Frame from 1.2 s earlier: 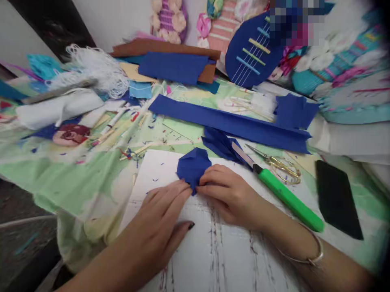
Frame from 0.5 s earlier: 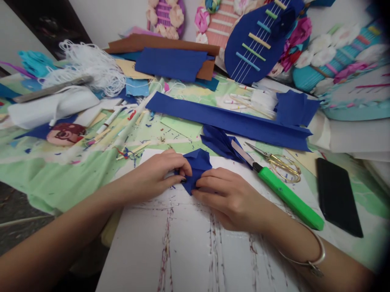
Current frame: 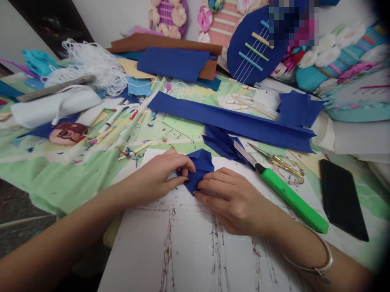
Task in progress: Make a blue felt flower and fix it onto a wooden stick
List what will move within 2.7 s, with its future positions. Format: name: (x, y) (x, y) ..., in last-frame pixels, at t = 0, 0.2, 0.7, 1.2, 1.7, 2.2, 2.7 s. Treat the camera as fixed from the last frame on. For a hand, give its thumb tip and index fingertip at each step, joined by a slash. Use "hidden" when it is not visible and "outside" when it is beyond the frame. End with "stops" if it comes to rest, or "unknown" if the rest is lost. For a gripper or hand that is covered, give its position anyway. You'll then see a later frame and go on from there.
right hand: (207, 199)/(196, 198) (206, 200)/(197, 200) (207, 202)/(200, 206) (206, 200)/(196, 202) (203, 206)/(196, 207) (204, 205)/(197, 207) (203, 208)/(192, 204)

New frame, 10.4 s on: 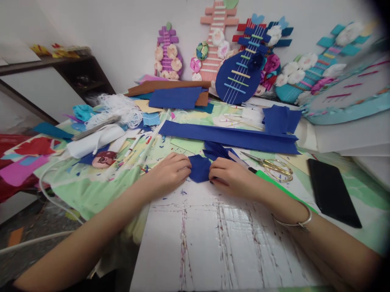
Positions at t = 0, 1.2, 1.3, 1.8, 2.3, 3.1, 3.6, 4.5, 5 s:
right hand: (213, 179)/(211, 183) (209, 172)/(208, 177) (209, 173)/(206, 176) (214, 169)/(210, 170) (211, 173)/(205, 175) (210, 174)/(212, 177) stops

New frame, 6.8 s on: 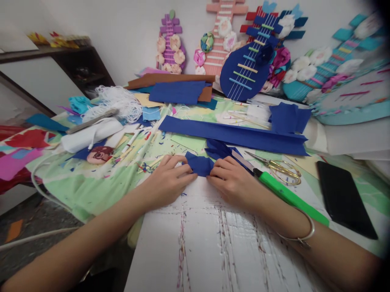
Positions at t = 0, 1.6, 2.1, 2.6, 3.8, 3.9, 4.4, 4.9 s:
small folded blue felt piece: (199, 165) (200, 166) (201, 166) (201, 166) (201, 168) (198, 169) (199, 173) (201, 169)
black-framed eyeglasses: hidden hidden hidden (112, 157) (127, 148) stops
right hand: (214, 177)/(213, 185) (222, 169)/(217, 176) (224, 167)/(214, 167) (222, 166)/(212, 168) (223, 167)/(212, 165) (223, 168)/(210, 163) (215, 176)/(200, 171) (219, 166)/(218, 152)

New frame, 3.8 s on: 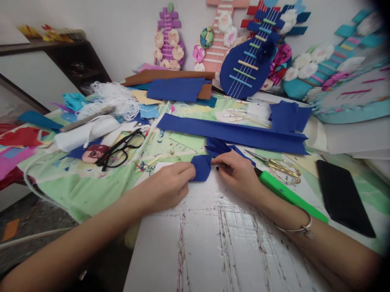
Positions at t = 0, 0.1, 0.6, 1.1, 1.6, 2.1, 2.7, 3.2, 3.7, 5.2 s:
left hand: (185, 181)/(193, 184) (180, 176)/(187, 177) (184, 171)/(185, 171) (187, 168)/(188, 171) (185, 170)/(188, 170) (185, 172)/(188, 173) (186, 172)/(189, 173) (188, 178)/(193, 175) (190, 176)/(195, 180) (200, 197)/(211, 190)
right hand: (222, 167)/(211, 165) (222, 168)/(209, 163) (215, 176)/(199, 171) (219, 166)/(218, 152) (214, 169)/(212, 172) (215, 173)/(205, 163) (209, 173)/(204, 176) (213, 177)/(206, 180) (218, 170)/(210, 170) (214, 171)/(219, 172)

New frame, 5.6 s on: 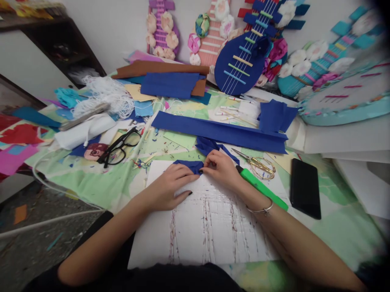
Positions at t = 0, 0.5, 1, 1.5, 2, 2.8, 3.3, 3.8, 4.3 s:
left hand: (190, 191)/(201, 179) (191, 192)/(199, 180) (191, 190)/(197, 184) (190, 179)/(194, 176) (191, 174)/(193, 175) (185, 180)/(186, 173) (178, 172)/(180, 173) stops
right hand: (202, 168)/(206, 169) (201, 168)/(207, 169) (204, 168)/(203, 168) (203, 173)/(196, 177) (199, 174)/(195, 175) (202, 169)/(197, 172) (202, 171)/(200, 174) stops

